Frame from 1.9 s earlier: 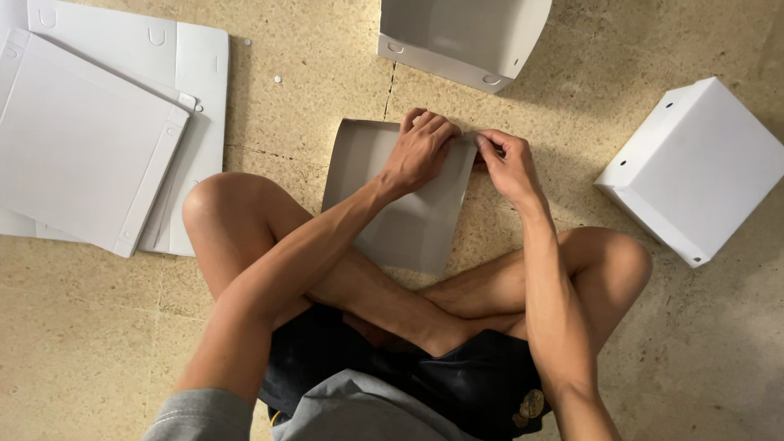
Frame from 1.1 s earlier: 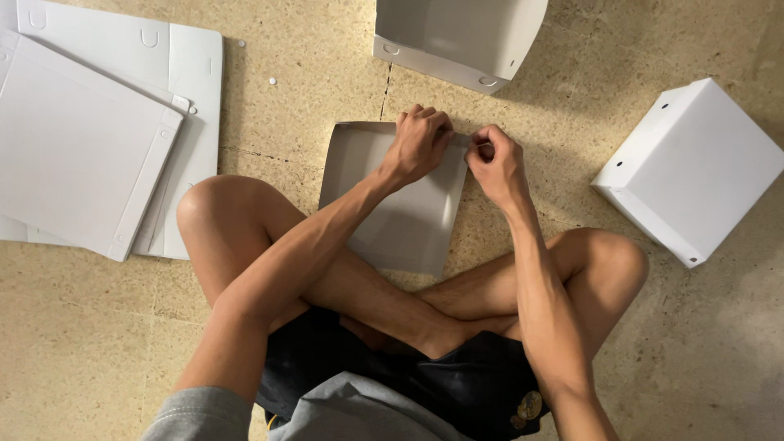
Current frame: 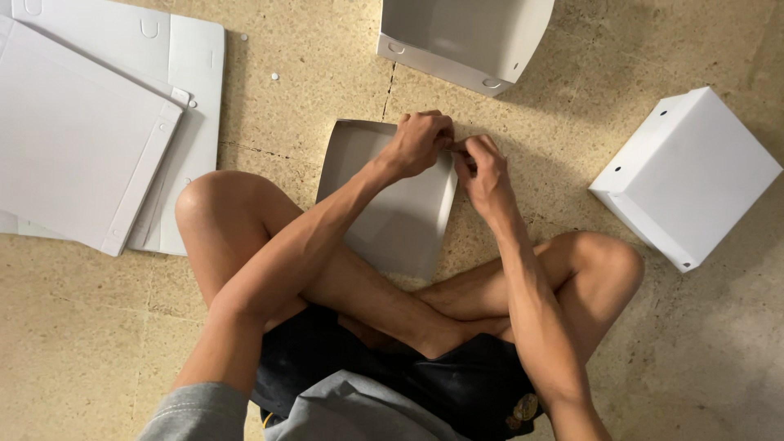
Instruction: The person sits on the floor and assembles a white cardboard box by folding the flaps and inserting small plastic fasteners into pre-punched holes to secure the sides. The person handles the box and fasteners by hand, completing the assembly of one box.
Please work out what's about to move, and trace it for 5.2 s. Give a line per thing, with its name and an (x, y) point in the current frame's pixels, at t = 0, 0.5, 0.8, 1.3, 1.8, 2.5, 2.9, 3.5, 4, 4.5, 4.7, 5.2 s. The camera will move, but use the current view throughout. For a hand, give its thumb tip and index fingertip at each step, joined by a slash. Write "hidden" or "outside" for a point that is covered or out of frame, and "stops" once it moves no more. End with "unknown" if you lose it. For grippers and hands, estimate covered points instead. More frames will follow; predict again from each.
shallow white cardboard box lid with grey interior: (387, 197) (382, 203) (380, 206) (393, 210) (398, 201) (363, 120) (361, 125) (352, 109) (340, 96) (336, 97) (325, 95) (324, 94)
left hand: (447, 141)/(446, 140) (442, 157)/(443, 150) (456, 171)/(446, 168) (465, 170)/(465, 180) (472, 163)/(474, 170) (452, 158)/(453, 166) (446, 161)/(447, 166) (444, 158)/(436, 158) (434, 165)/(426, 161) (420, 166)/(420, 161) (414, 162)/(414, 156) (414, 158)/(415, 152)
right hand: (457, 154)/(457, 154) (448, 161)/(448, 153) (451, 164)/(449, 157) (472, 164)/(470, 165) (480, 148)/(475, 154) (470, 154)/(467, 161) (461, 158)/(455, 165) (452, 149)/(441, 154) (423, 152)/(415, 153) (414, 157)/(412, 156) (413, 148)/(411, 151) (409, 150)/(408, 150)

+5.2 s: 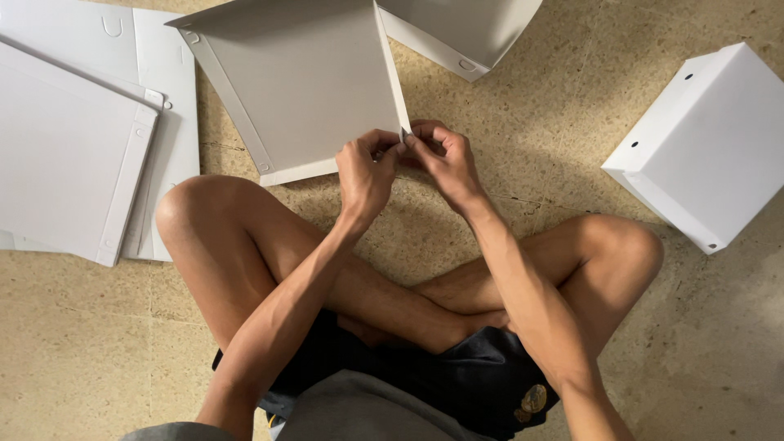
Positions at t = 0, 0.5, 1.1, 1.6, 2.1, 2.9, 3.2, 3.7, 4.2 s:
shallow white cardboard box lid with grey interior: (301, 86) (298, 97) (307, 115) (308, 121) (307, 122) (308, 119) (305, 122) (308, 125) (303, 129)

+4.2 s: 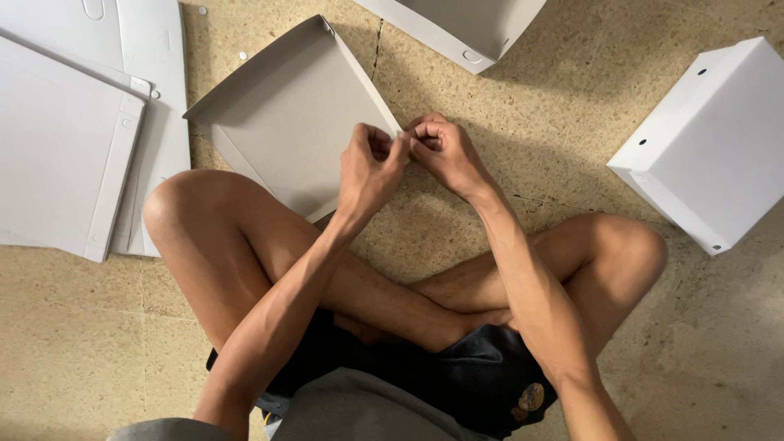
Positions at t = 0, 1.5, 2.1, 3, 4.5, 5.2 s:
left hand: (403, 139)/(393, 143) (396, 144)/(393, 138) (395, 143)/(394, 140) (395, 144)/(392, 140) (406, 155)/(402, 144) (408, 155)/(403, 142)

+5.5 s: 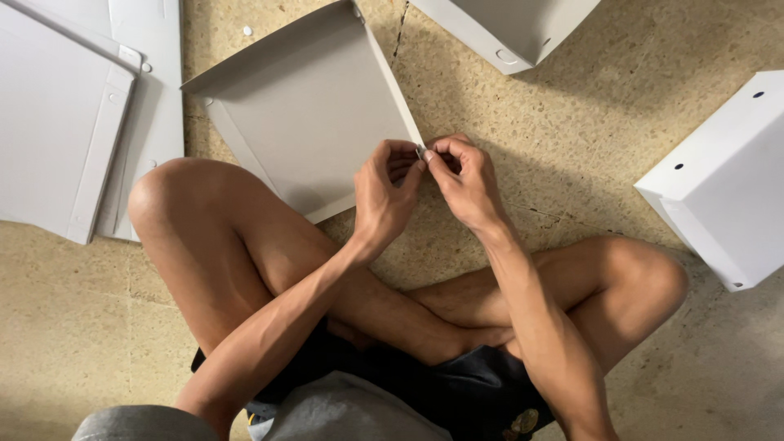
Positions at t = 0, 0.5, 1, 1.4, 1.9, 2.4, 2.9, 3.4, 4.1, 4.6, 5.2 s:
shallow white cardboard box lid with grey interior: (311, 114) (310, 113) (305, 113) (308, 111) (308, 113) (312, 115) (309, 116) (311, 115) (308, 109) (308, 110) (318, 94)
left hand: (423, 162)/(417, 147) (420, 164)/(416, 147) (422, 159)/(415, 145) (418, 154)/(417, 142) (413, 157)/(416, 139) (420, 157)/(417, 144) (420, 155)/(419, 157) (416, 155)/(421, 158) (412, 162)/(416, 147) (421, 149)/(424, 147) (414, 146)/(419, 144)

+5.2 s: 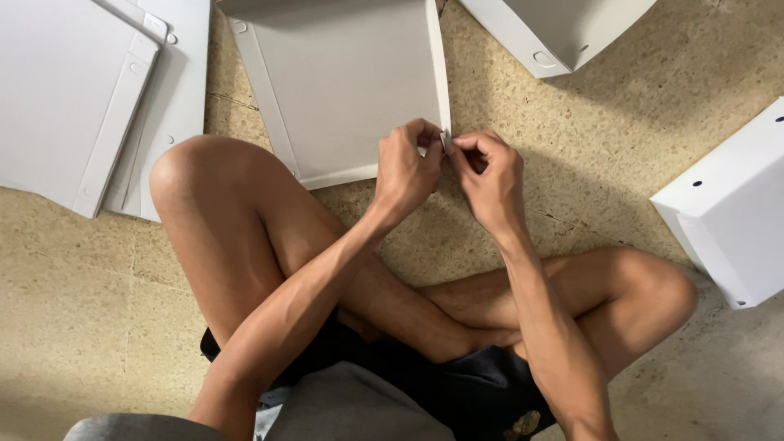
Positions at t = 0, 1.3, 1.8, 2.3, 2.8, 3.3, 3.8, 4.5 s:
shallow white cardboard box lid with grey interior: (347, 82) (366, 62) (349, 81) (358, 119) (372, 142) (380, 156) stops
left hand: (438, 143)/(443, 140) (426, 143)/(420, 145) (438, 127)/(427, 126) (459, 148)/(473, 139) (452, 106)/(464, 88) (474, 109)/(470, 106) (475, 107)/(463, 118) (458, 104)/(466, 109)
right hand: (448, 147)/(449, 143) (442, 145)/(445, 147) (449, 124)/(458, 126) (475, 127)/(476, 103) (479, 127)/(480, 106) (478, 123)/(475, 115) (472, 124)/(476, 112) (480, 125)/(469, 114)

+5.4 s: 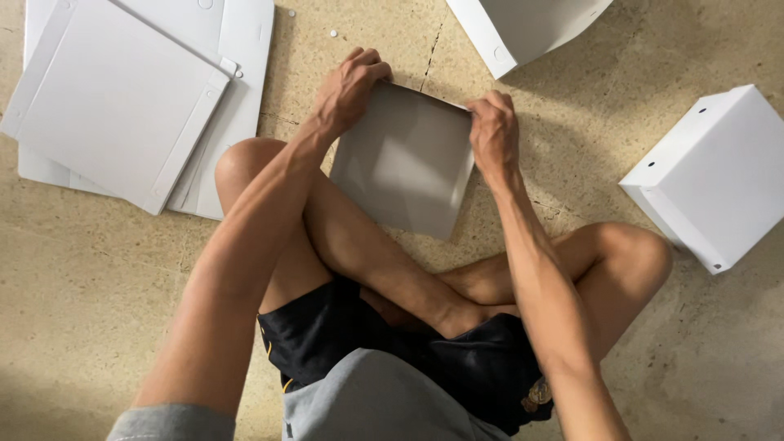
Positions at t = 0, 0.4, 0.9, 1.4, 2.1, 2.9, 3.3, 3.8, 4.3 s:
shallow white cardboard box lid with grey interior: (403, 159) (423, 158) (423, 157) (455, 159) (431, 186) (434, 185) (434, 184) (442, 190) (440, 189)
left hand: (384, 72)/(385, 79) (389, 74)/(397, 83) (383, 74)/(392, 81) (382, 185)/(372, 182) (459, 105)/(466, 106) (464, 113)/(464, 117) (468, 124)/(470, 128) (471, 129)/(467, 122) (458, 129)/(439, 125)
right hand: (478, 103)/(467, 104) (490, 94)/(483, 100) (482, 108)/(495, 67) (517, 142)/(537, 112) (472, 129)/(488, 116) (474, 116)/(475, 118) (471, 115)/(470, 120) (462, 122)/(457, 130) (463, 121)/(461, 125)

